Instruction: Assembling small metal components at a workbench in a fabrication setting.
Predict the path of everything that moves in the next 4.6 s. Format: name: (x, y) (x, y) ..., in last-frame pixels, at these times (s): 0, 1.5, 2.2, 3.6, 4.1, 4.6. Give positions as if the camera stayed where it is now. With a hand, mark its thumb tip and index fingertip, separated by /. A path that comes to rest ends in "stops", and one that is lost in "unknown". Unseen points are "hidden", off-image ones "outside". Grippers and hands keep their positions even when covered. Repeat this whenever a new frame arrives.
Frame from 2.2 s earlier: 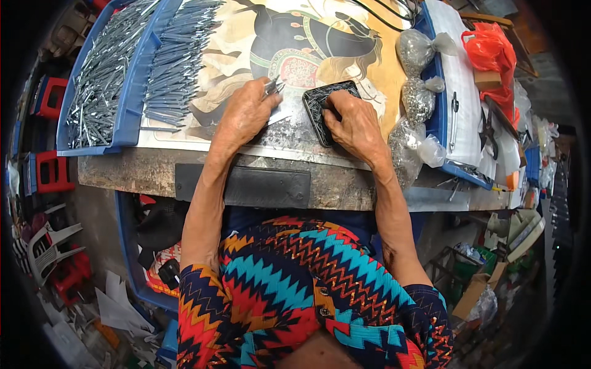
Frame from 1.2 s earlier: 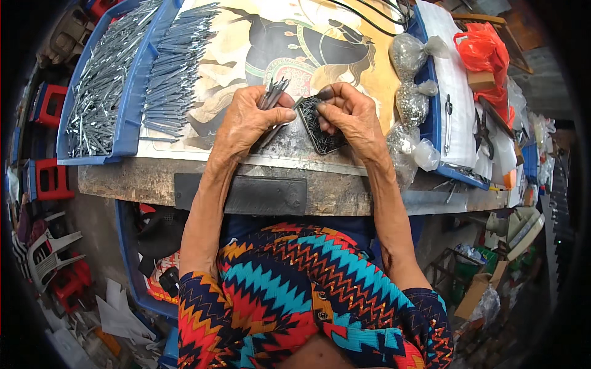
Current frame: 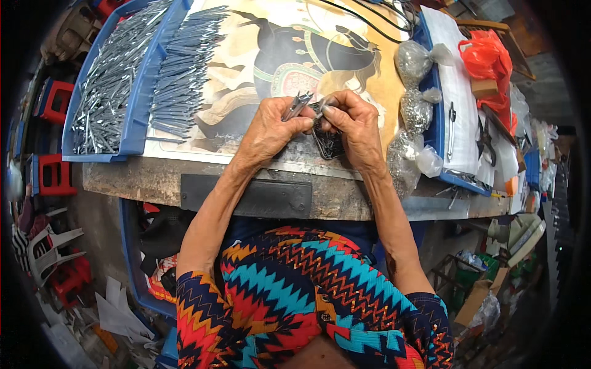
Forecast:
bunch of slim metal strips: (294, 109) (209, 17) (207, 17) hidden hidden hidden
single slim metal strip: (275, 133) (275, 133) (275, 133) (318, 98) (326, 93) (320, 102)
left hand: (314, 123)/(312, 119) (208, 18)/(214, 11) (204, 26)/(213, 15) (317, 94)/(324, 90) (322, 109)/(320, 83) (317, 105)/(323, 99)
right hand: (326, 108)/(323, 110) (336, 117)/(335, 119) (338, 114)/(337, 115) (334, 121)/(338, 119) (338, 109)/(334, 118) (341, 108)/(339, 104)

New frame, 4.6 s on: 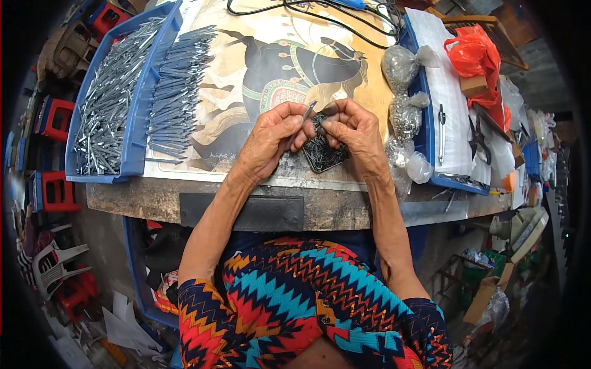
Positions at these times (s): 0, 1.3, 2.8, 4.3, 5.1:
single slim metal strip: (306, 117) (314, 130) (308, 131) (276, 109) (282, 110)
right hand: (327, 121)/(325, 117) (328, 112)/(322, 116) (326, 118)/(326, 124) (317, 137)/(322, 132) (327, 125)/(323, 126)

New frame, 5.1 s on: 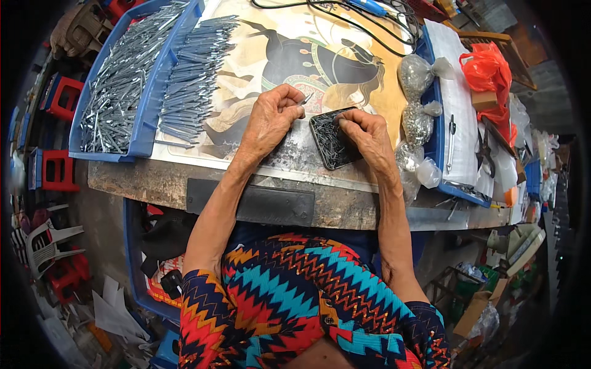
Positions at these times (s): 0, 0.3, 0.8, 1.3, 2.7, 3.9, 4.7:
single slim metal strip: (301, 103) (301, 104) (262, 65) (214, 26) hidden hidden hidden
left hand: (301, 111)/(303, 104) (301, 110)/(302, 103) (260, 69)/(267, 62) (210, 37)/(218, 33) (153, 82)/(143, 80) (153, 51)/(157, 44) (150, 66)/(148, 59)
right hand: (343, 124)/(337, 124) (344, 118)/(336, 120) (347, 121)/(342, 116) (348, 118)/(341, 112) (349, 117)/(346, 113) (333, 137)/(330, 134) (326, 144)/(324, 139)

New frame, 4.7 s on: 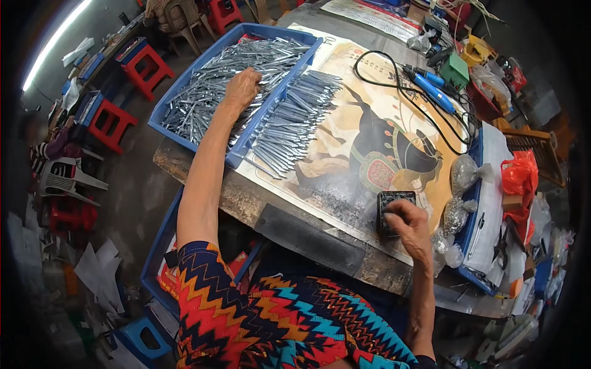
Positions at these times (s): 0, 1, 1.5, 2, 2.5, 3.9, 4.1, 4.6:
left hand: (257, 88)/(258, 81) (246, 80)/(249, 87) (260, 84)/(247, 84) (256, 90)/(249, 86) (261, 88)/(258, 78) (252, 97)/(250, 91) (258, 99)/(257, 88) (264, 105)/(259, 75)
right hand: (389, 216)/(388, 212) (387, 225)/(384, 222) (375, 229)/(374, 225) (373, 216)/(370, 212) (365, 185)/(362, 181) (376, 212)/(374, 211) (386, 209)/(383, 207) (355, 234)/(351, 228)

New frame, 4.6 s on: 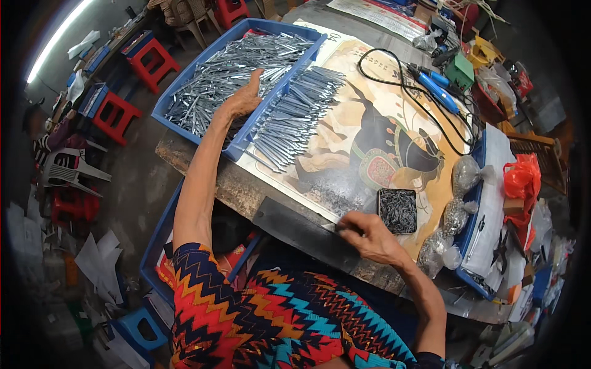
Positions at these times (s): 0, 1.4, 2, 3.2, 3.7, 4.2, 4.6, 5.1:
small handful of shiny metal strips: hidden (219, 91) (222, 85) (198, 89) (186, 99) (190, 100) (197, 97) (198, 96)
left hand: (264, 101)/(259, 70) (221, 84)/(229, 80) (227, 90)/(223, 89) (207, 93)/(202, 91) (186, 105)/(184, 102) (187, 109)/(187, 103) (196, 106)/(195, 100) (210, 98)/(211, 95)
right hand: (350, 230)/(347, 224) (398, 214)/(396, 210) (391, 211)/(389, 206) (373, 222)/(373, 218) (379, 219)/(378, 215) (373, 223)/(373, 220) (404, 173)/(402, 167) (380, 203)/(379, 201)

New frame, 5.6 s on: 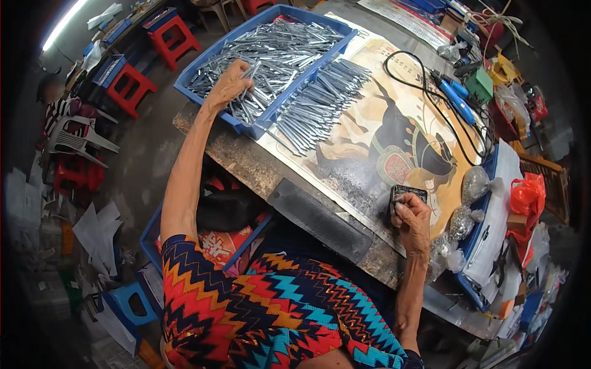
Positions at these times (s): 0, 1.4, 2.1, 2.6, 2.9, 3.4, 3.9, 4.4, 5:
small handful of shiny metal strips: (248, 73) hidden hidden (263, 64) (266, 72) (363, 126) (383, 154) (388, 168) (390, 173)
left hand: (252, 83)/(251, 74) (256, 93)/(262, 87) (258, 77)/(260, 76) (268, 67)/(261, 69) (276, 59)/(274, 67) (368, 123)/(370, 129) (374, 161)/(371, 160) (375, 169)/(381, 160) (378, 189)/(391, 160)
right hand: (399, 205)/(397, 202) (415, 201)/(411, 198) (414, 201)/(410, 197) (416, 200)/(414, 196) (406, 190)/(402, 188) (432, 182)/(427, 179) (425, 199)/(422, 197) stops

